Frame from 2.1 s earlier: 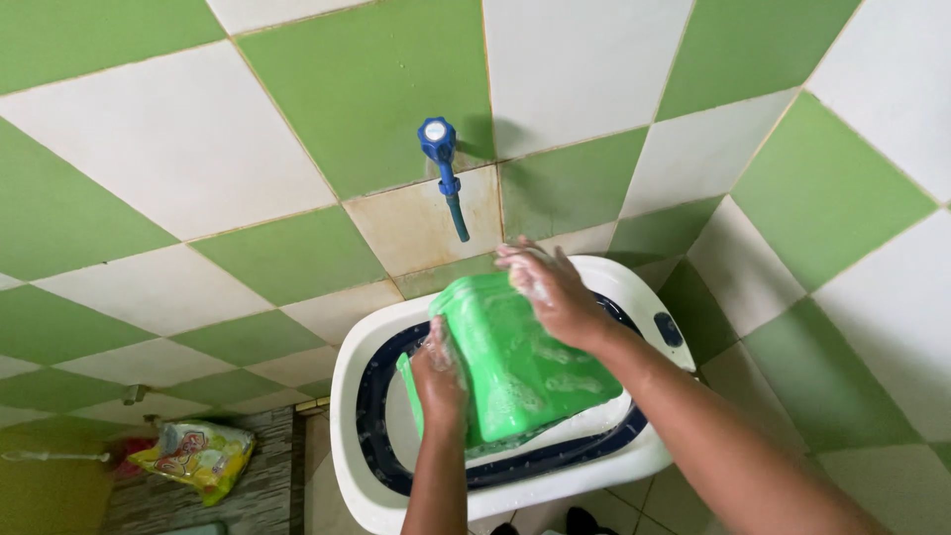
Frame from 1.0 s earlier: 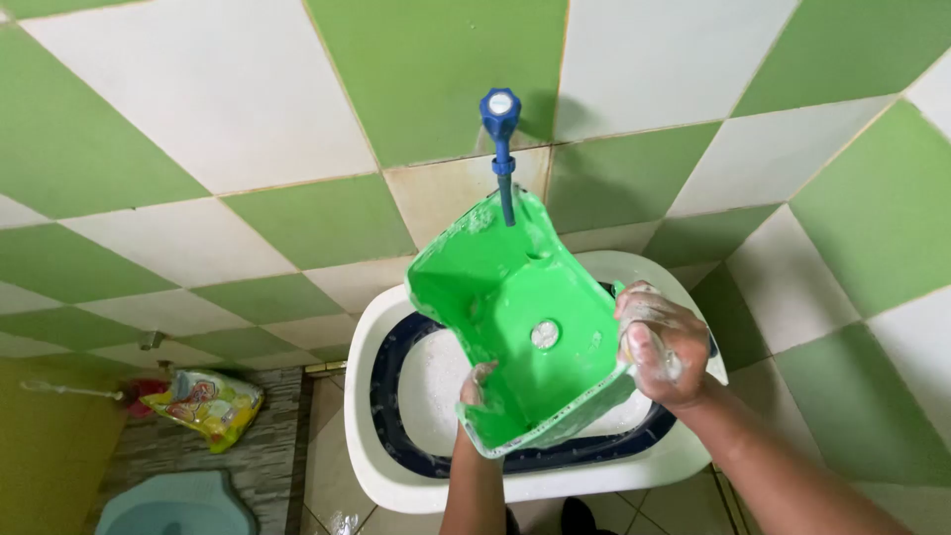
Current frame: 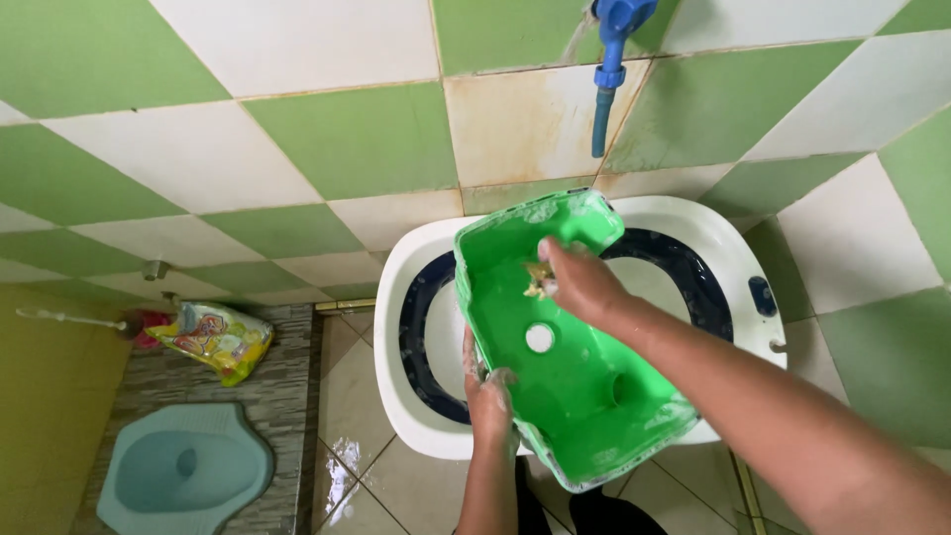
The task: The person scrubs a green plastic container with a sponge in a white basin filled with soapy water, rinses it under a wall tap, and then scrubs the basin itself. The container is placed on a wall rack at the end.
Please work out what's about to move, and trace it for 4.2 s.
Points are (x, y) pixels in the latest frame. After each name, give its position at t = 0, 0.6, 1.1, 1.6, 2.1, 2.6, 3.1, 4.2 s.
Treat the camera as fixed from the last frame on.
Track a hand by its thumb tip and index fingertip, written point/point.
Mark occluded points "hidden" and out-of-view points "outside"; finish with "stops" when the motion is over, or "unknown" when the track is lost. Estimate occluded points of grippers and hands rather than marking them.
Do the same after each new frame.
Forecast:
green plastic stool-shaped container: (557, 342) (485, 360) (477, 343) (509, 350) (519, 341) (527, 352) stops
yellow sponge: (539, 279) (604, 319) (557, 315) (505, 336) (484, 348) (490, 344) (565, 282) (479, 293)
left hand: (510, 380)/(469, 326) (446, 393)/(425, 374) (446, 376)/(410, 338) (476, 370)/(448, 341) (479, 371)/(458, 335) (487, 363)/(466, 336) (481, 370)/(468, 337) (484, 370)/(474, 348)
right hand: (550, 296)/(543, 270) (608, 320)/(606, 315) (560, 320)/(562, 310) (519, 348)/(509, 344) (491, 357)/(485, 358) (500, 340)/(499, 344) (577, 293)/(572, 284) (486, 311)/(476, 299)

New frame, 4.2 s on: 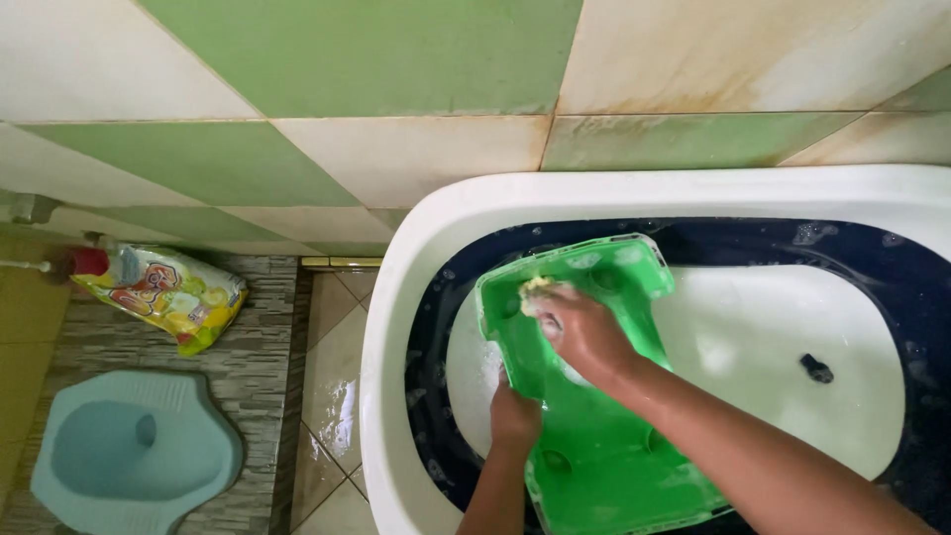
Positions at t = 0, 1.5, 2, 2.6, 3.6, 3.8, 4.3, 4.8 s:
green plastic stool-shaped container: (591, 389) (611, 384) (611, 378) (613, 376) (614, 379) (625, 381) (601, 378) (604, 377)
yellow sponge: (538, 294) (599, 292) (544, 352) (518, 302) (600, 266) (533, 300) (560, 368) (570, 516)
left hand: (527, 402)/(514, 362) (537, 401)/(517, 353) (537, 402)/(519, 358) (538, 405)/(521, 362) (546, 397)/(525, 348) (545, 397)/(527, 351) (546, 452)/(522, 428) (536, 473)/(519, 439)
right hand: (548, 324)/(533, 303) (609, 327)/(587, 297) (546, 357)/(548, 352) (523, 319)/(517, 309) (603, 273)/(606, 263) (537, 308)/(533, 296) (586, 394)/(566, 388) (596, 534)/(586, 530)

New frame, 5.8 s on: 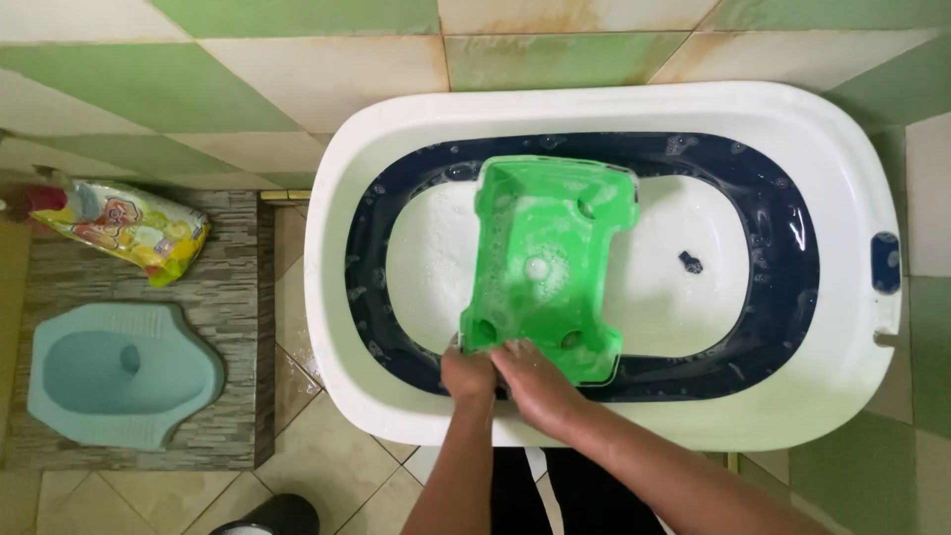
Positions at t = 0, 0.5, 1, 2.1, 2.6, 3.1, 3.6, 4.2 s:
green plastic stool-shaped container: (547, 267) (502, 269) (509, 264) (526, 267) (525, 272) stops
yellow sponge: (528, 360) (553, 340) (578, 322) (478, 274) (467, 285) hidden hidden (475, 300)
left hand: (481, 348)/(468, 332) (456, 353)/(425, 357) (427, 342)/(410, 327) (445, 345)/(443, 339) (440, 358)/(437, 327) (439, 359)/(438, 335) (432, 358)/(432, 324) (434, 359)/(432, 330)
right hand: (514, 376)/(499, 366) (543, 382)/(525, 379) (579, 346)/(596, 320) (469, 292)/(461, 290) (479, 298)/(467, 291) (470, 306)/(480, 315) (530, 295)/(516, 296) (469, 310)/(476, 322)

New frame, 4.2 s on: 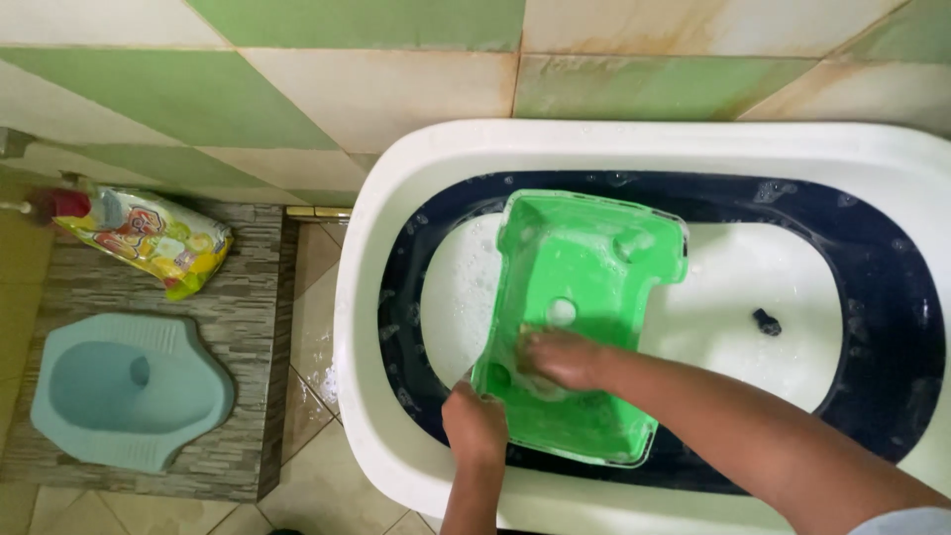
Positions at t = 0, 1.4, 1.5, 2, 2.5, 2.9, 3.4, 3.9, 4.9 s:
green plastic stool-shaped container: (580, 320) (585, 321) (586, 317) (598, 321) (598, 328) (594, 314) (572, 304) (582, 309) (571, 306)
yellow sponge: (528, 342) (515, 276) (504, 276) (503, 346) (517, 371) (505, 409) (597, 447) (587, 443) (624, 349)
left hand: (479, 405)/(476, 370) (488, 400)/(489, 377) (494, 395)/(487, 375) (494, 399)/(494, 380) (505, 393)/(495, 377) (507, 416)/(501, 394) (504, 379)/(498, 386) (498, 376)/(488, 375) (485, 386)/(451, 371)
right hand: (520, 353)/(527, 366) (521, 298)/(509, 284) (521, 298)/(510, 283) (511, 362)/(496, 351) (513, 377)/(521, 364) (521, 413)/(501, 398) (606, 452)/(587, 438) (601, 452)/(584, 434) (647, 348)/(616, 343)

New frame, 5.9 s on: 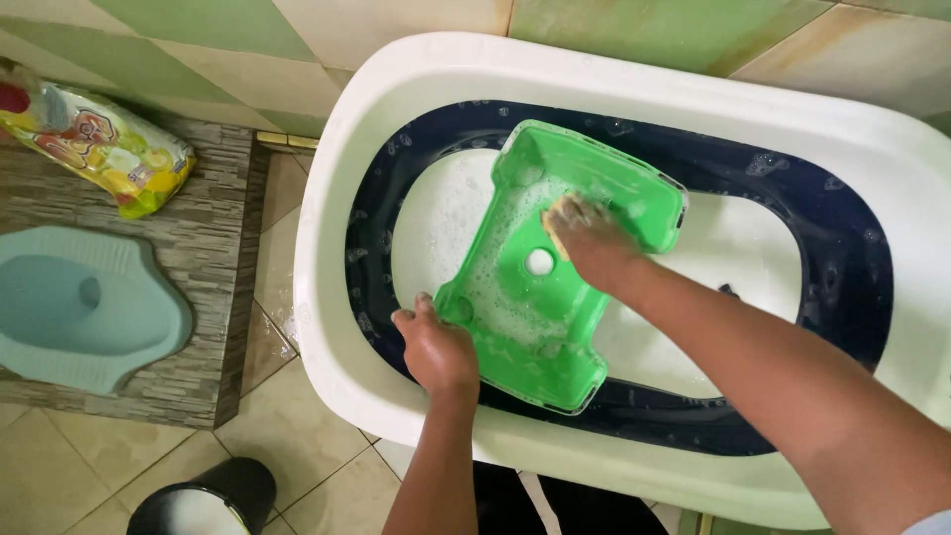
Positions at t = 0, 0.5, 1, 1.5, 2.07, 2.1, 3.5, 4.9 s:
yellow sponge: (557, 223) (502, 247) (487, 303) (487, 291) (479, 298) (485, 309) hidden (542, 348)
left hand: (440, 327)/(425, 300) (446, 330)/(430, 302) (449, 334)/(433, 302) (456, 332)/(449, 303) (455, 327)/(447, 299) (455, 327)/(446, 298) (444, 330)/(439, 299) (438, 326)/(432, 294)
right hand: (575, 247)/(557, 223) (511, 266)/(505, 245) (496, 309)/(497, 312) (484, 319)/(468, 302) (482, 329)/(485, 317) (485, 329)/(484, 314) (472, 322)/(459, 319) (556, 346)/(546, 335)

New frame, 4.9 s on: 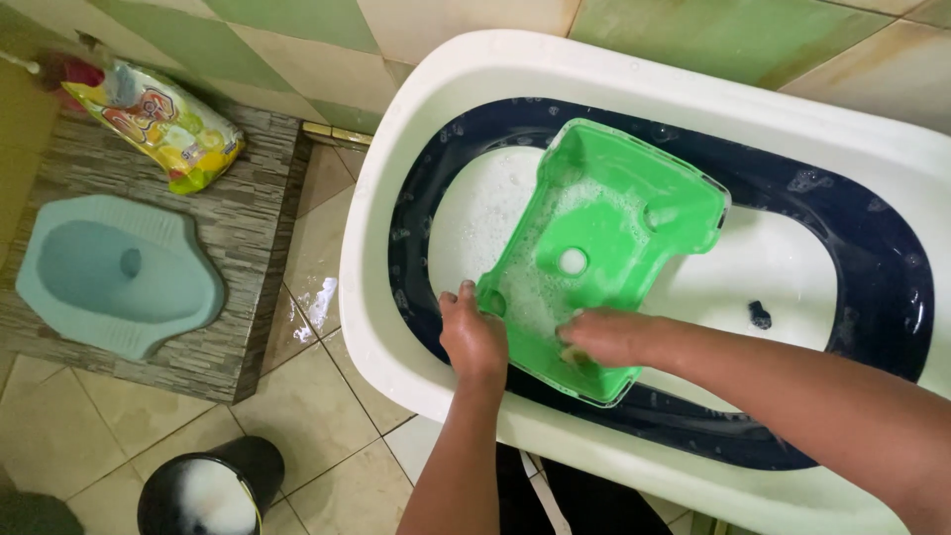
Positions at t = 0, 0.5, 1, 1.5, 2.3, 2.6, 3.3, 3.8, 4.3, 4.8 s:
green plastic stool-shaped container: (591, 260) (593, 263) (588, 264) (588, 268) (600, 269) (595, 272) (597, 264) (596, 267) (598, 266) (582, 284)
yellow sponge: (572, 352) hidden hidden hidden hidden (641, 183) (639, 163) (634, 149) (625, 147) (531, 204)
left hand: (475, 318)/(471, 287) (478, 323)/(471, 292) (558, 320)/(556, 281) (568, 298)/(559, 245) (575, 299)/(565, 240) (574, 299)/(566, 237) (572, 295)/(570, 229) (570, 298)/(573, 229) (571, 297)/(575, 228) (557, 308)/(561, 256)
right hand: (587, 351)/(578, 339) (576, 355)/(585, 354) (639, 224)/(642, 207) (638, 231)/(634, 231) (576, 189)/(575, 192) (643, 198)/(647, 202) (662, 179)/(678, 191) (655, 166)/(649, 166) (641, 173)/(642, 170) (538, 206)/(537, 209)

